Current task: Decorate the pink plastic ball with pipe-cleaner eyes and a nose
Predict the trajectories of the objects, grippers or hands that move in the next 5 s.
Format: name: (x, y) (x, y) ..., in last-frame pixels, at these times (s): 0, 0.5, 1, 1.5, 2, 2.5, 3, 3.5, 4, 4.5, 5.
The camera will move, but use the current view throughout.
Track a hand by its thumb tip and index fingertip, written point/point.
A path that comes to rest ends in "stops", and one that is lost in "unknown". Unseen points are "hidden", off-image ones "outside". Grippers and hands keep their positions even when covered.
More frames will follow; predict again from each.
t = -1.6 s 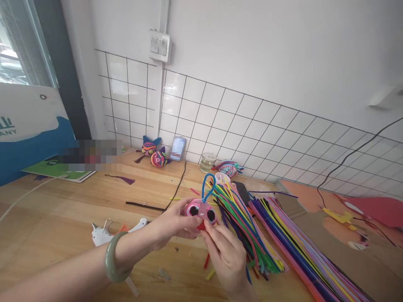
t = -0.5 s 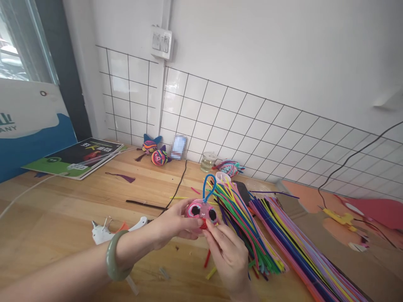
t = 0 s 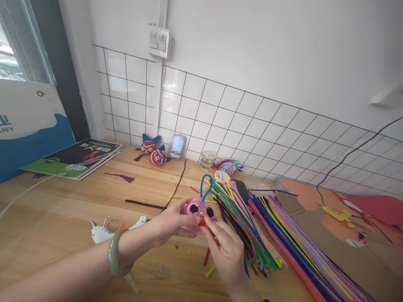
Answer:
pink plastic ball with blue loop: (200, 212) (198, 211) (198, 212) (195, 207) (185, 185) (159, 160) (147, 151) (141, 148) (155, 156) (158, 157) (158, 158)
red pipe-cleaner coil nose: (201, 221) (201, 221) (200, 220) (199, 219) (186, 229) (182, 229) stops
white hot glue gun: (103, 234) (103, 234) (103, 234) (103, 234) (103, 234) (103, 234) (92, 252) (158, 189) (145, 188) (147, 188) (153, 188)
left hand: (204, 218)/(204, 205) (203, 217)/(202, 206) (200, 206)/(201, 204) (196, 202)/(196, 197) (181, 176)/(189, 173) (158, 155)/(165, 147) (152, 160)/(157, 140) (148, 155)/(148, 137) (163, 169)/(162, 144) stops
right hand: (207, 228)/(203, 216) (205, 226)/(203, 215) (204, 225)/(202, 219) (204, 225)/(203, 221) (191, 231)/(189, 231) (192, 227)/(188, 220) (137, 234)/(121, 228) (182, 197)/(182, 195) (178, 198)/(181, 194) (178, 197)/(181, 196) (179, 197)/(183, 200)

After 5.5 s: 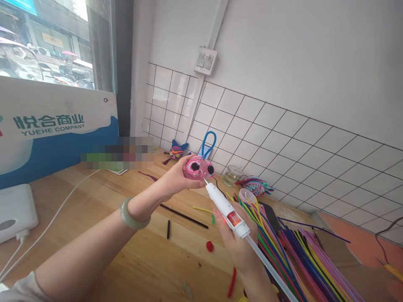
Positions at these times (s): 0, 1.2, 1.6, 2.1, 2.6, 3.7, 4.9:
pink plastic ball with blue loop: (198, 169) (198, 169) (198, 169) (196, 169) (177, 149) (189, 157) (224, 207)
red pipe-cleaner coil nose: (210, 246) (210, 246) (210, 246) (210, 246) (210, 246) (210, 246) (231, 226)
white hot glue gun: (228, 212) (228, 211) (229, 211) (252, 206) (229, 210) (161, 259) (161, 259)
left hand: (207, 184)/(202, 158) (207, 184)/(202, 158) (207, 185)/(202, 159) (204, 182)/(204, 162) (190, 157)/(182, 140) (201, 169)/(195, 149) (234, 229)/(226, 194)
right hand: (217, 213)/(222, 220) (217, 210)/(221, 220) (216, 211)/(220, 218) (239, 207)/(231, 209) (217, 216)/(218, 215) (207, 236)/(197, 235) (234, 228)/(234, 228)

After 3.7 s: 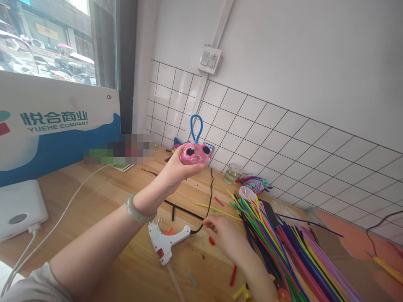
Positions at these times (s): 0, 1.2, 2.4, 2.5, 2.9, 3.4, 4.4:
pink plastic ball with blue loop: (196, 155) (228, 202) (230, 206) (230, 207) (232, 206) stops
red pipe-cleaner coil nose: (212, 241) (235, 220) stops
left hand: (208, 166)/(201, 147) (238, 223)/(229, 190) (241, 228)/(232, 194) stops
right hand: (210, 230)/(201, 229) (237, 222)/(237, 222) (237, 220)/(238, 220) (237, 220)/(239, 220) (238, 220)/(239, 222) (238, 220)/(239, 223) (240, 219)/(248, 224)

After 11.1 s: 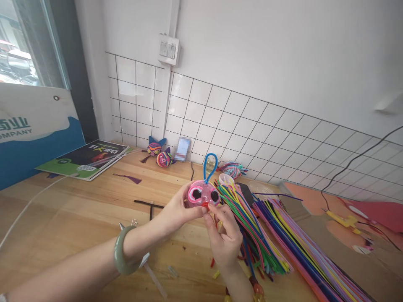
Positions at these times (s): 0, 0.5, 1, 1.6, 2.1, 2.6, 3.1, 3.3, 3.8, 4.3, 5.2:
pink plastic ball with blue loop: (203, 195) (203, 194) (203, 195) (202, 195) (202, 196) (202, 194) (200, 194) (199, 193) (201, 195) (202, 198) (206, 206)
red pipe-cleaner coil nose: (205, 205) (205, 205) (205, 205) (205, 205) (205, 206) (205, 205) (204, 203) (204, 203) (206, 203) (206, 206) (214, 218)
left hand: (212, 208)/(208, 185) (212, 208)/(208, 185) (212, 208)/(207, 185) (211, 207)/(206, 184) (211, 208)/(206, 184) (212, 209)/(206, 184) (210, 207)/(203, 183) (210, 204)/(202, 182) (210, 206)/(206, 185) (197, 187)/(205, 185) (212, 209)/(214, 194)
right hand: (208, 216)/(207, 207) (208, 215)/(207, 206) (208, 215)/(207, 206) (207, 215)/(207, 207) (207, 215)/(207, 207) (206, 215)/(206, 208) (205, 216)/(206, 206) (210, 218)/(211, 203) (207, 213)/(209, 200) (208, 213)/(210, 201) (201, 221)/(197, 210)

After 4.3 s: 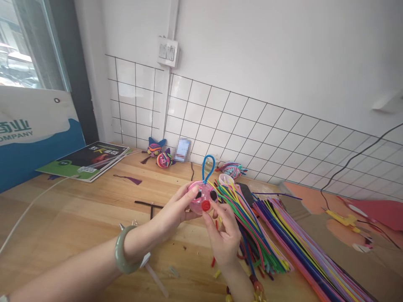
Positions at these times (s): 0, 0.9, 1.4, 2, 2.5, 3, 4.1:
pink plastic ball with blue loop: (201, 198) (206, 206) (183, 174) (173, 168) (191, 185) (206, 208) (141, 142)
red pipe-cleaner coil nose: (206, 206) (213, 217) (185, 173) (177, 166) (196, 190) hidden (144, 142)
left hand: (196, 187)/(205, 185) (212, 209)/(214, 194) (177, 162)/(188, 164) (159, 150)/(177, 155) (177, 166)/(196, 172) (198, 195)/(213, 197) (116, 126)/(145, 131)
right hand: (207, 213)/(210, 201) (201, 220)/(197, 210) (191, 231)/(184, 227) (259, 199)/(253, 198) (241, 202)/(241, 200) (202, 216)/(197, 213) (198, 265)/(193, 263)

